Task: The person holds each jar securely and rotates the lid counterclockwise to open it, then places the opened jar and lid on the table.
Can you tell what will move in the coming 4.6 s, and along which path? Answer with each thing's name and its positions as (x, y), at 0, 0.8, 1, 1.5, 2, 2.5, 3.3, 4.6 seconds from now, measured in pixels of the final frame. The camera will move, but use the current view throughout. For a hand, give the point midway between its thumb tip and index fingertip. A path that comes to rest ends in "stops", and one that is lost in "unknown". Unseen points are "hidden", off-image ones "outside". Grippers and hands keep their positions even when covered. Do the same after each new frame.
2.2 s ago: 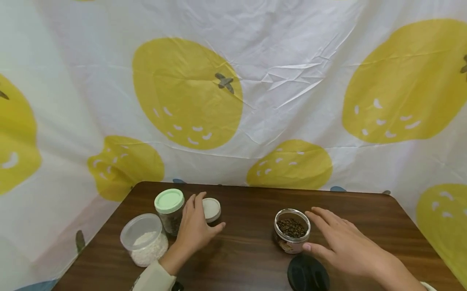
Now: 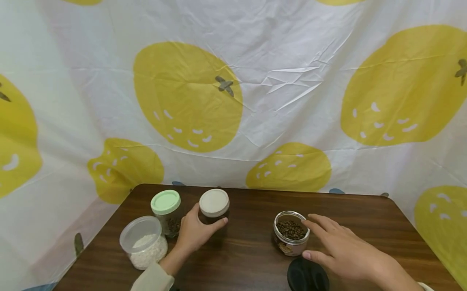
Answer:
small glass jar of coffee beans: (215, 217) (258, 248) (256, 249) (255, 250) (255, 251) (256, 254) (256, 265) (256, 255)
white jar lid: (214, 202) (262, 231) (267, 234) (270, 240) (270, 241) (270, 244) (271, 258) (270, 247)
left hand: (216, 205) (258, 229) (263, 233) (268, 239) (270, 241) (272, 245) (273, 258) (273, 248)
right hand: (294, 228) (271, 219) (265, 219) (254, 231) (255, 231) (253, 236) (252, 255) (255, 236)

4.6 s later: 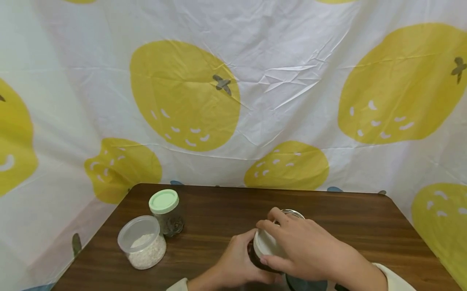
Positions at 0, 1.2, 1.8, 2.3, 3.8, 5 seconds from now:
right hand: (253, 235) (254, 223) (250, 231) (254, 236) (248, 219) (251, 233)

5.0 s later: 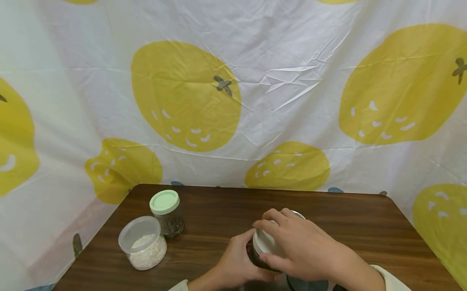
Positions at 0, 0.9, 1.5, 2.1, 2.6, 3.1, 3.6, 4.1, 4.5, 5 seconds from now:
small glass jar of coffee beans: (254, 255) (255, 256) (254, 251) (253, 237) (249, 228) (250, 229) (251, 232) (253, 236) stops
white jar lid: (267, 243) (267, 245) (269, 239) (278, 237) (281, 253) (277, 272) (272, 278) (270, 279) (271, 280) (265, 281)
left hand: (270, 245) (270, 246) (266, 243) (258, 231) (251, 223) (249, 225) (249, 228) (251, 232) (250, 234) (246, 229)
right hand: (252, 234) (258, 241) (259, 235) (263, 229) (265, 244) (264, 263) (259, 272) (257, 271) (257, 270) (251, 271)

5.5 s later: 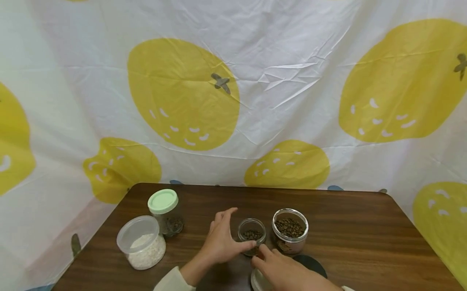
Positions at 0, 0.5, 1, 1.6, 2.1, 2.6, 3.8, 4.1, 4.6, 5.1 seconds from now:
clear plastic jar of white grains: (144, 251) (144, 251) (144, 251) (144, 251) (144, 251) (144, 251) (142, 253) (141, 254) (144, 249) (175, 245)
translucent plastic lid: (138, 234) (138, 234) (138, 234) (138, 234) (138, 234) (138, 234) (136, 236) (136, 237) (138, 232) (173, 230)
left hand: (242, 218) (237, 217) (228, 220) (206, 244) unknown
right hand: (249, 271) (248, 273) (251, 267) (267, 259) (276, 251) (282, 248) (282, 246) (281, 246) (281, 246) (277, 244)

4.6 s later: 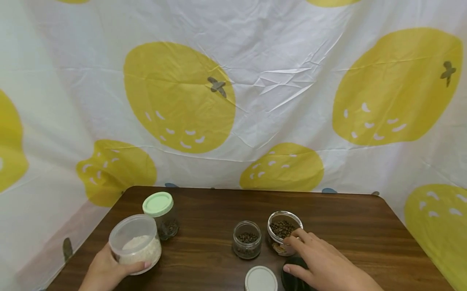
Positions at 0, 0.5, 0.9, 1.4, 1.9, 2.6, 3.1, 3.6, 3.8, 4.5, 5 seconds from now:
clear plastic jar of white grains: (138, 252) (171, 247) (201, 253) (233, 256) (243, 257) (247, 260) (249, 266) (249, 266) (251, 263) (252, 257) (252, 259)
translucent plastic lid: (133, 234) (169, 232) (200, 236) (234, 240) (248, 240) (250, 246) (251, 256) (251, 255) (251, 247) stops
left hand: (141, 240) (175, 238) (203, 243) (232, 243) (247, 241) (254, 244) (252, 254) (252, 251) (254, 246) (256, 239) (255, 242)
right hand: (276, 248) (272, 246) (263, 240) (244, 231) (238, 228) (236, 231) (234, 246) (235, 241) (238, 229) (240, 227) (241, 234)

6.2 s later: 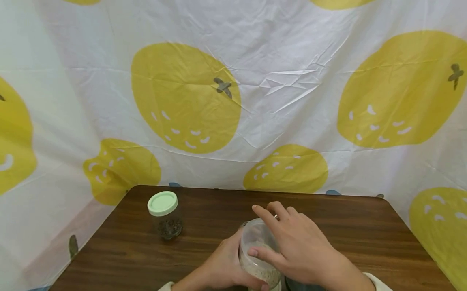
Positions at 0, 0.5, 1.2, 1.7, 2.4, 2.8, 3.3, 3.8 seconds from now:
right hand: (246, 221) (243, 232) (246, 242) (243, 226) (244, 229) (246, 238) (249, 248) (243, 234)

